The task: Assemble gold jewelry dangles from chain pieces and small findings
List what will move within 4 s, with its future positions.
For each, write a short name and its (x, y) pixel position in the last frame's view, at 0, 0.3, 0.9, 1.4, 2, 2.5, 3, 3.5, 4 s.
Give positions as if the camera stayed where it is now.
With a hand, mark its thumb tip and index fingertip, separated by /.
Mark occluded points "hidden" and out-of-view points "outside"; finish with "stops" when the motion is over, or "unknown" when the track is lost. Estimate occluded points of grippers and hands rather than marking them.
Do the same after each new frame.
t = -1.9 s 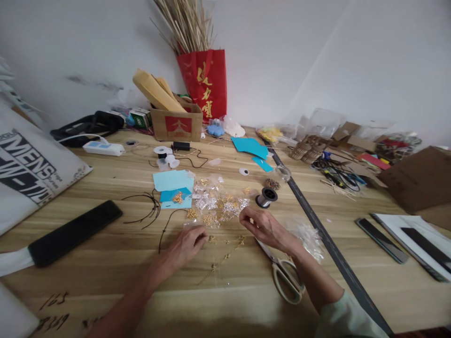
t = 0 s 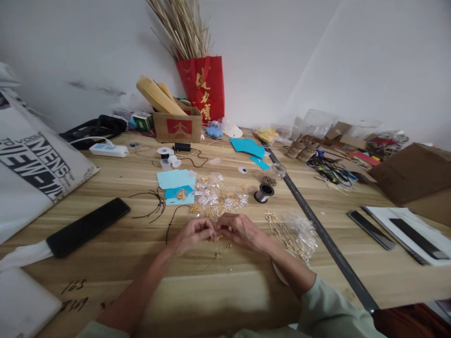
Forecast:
left hand: (218, 231)/(214, 236) (212, 229)/(206, 232) (208, 227)/(205, 231) (208, 225)/(205, 228) (214, 227)/(209, 229) (214, 227)/(205, 225) (214, 231)/(211, 229) (212, 225)/(207, 227) (211, 225)/(207, 226)
right hand: (221, 231)/(218, 233) (218, 231)/(215, 232) (218, 231)/(215, 232) (218, 230)/(214, 231) (214, 228)/(212, 229) (212, 229)/(210, 233) (214, 227)/(215, 231) stops

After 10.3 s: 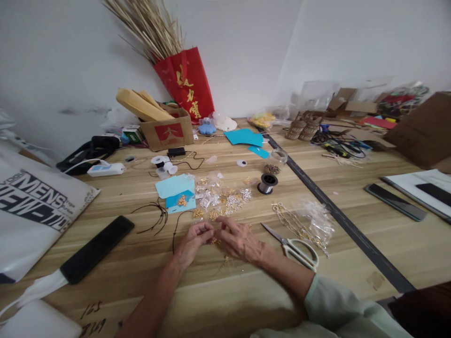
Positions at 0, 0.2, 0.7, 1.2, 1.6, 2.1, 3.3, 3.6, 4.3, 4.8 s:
right hand: (220, 240)/(216, 236) (220, 238)/(215, 236) (220, 240)/(214, 237) (220, 239)/(214, 237) (220, 238)/(217, 238) (219, 243)/(216, 245) (248, 193)/(247, 186) (217, 238)/(216, 238) (219, 234)/(219, 236) (217, 232)/(217, 235)

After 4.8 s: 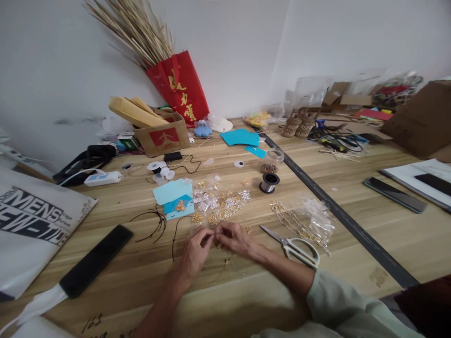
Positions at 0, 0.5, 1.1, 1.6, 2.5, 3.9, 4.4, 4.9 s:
left hand: (211, 236)/(215, 239) (211, 234)/(215, 237) (211, 234)/(215, 238) (212, 235)/(215, 238) (212, 234)/(214, 237) (215, 235)/(212, 240) (216, 234)/(213, 239) (220, 240)/(215, 238)
right hand: (216, 237)/(217, 240) (215, 232)/(215, 232) (214, 235)/(214, 230) (213, 242)/(214, 231) (215, 231)/(214, 234) (219, 226)/(221, 230) (221, 236)/(218, 241) (221, 242)/(211, 238)

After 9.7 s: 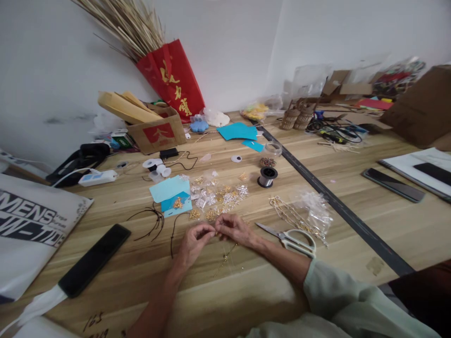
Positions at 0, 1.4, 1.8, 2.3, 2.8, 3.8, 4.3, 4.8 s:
left hand: (214, 233)/(215, 233) (213, 230)/(213, 235) (211, 228)/(213, 233) (210, 228)/(212, 233) (216, 234)/(215, 235) (210, 231)/(211, 240) (206, 234)/(206, 241) (209, 227)/(211, 227)

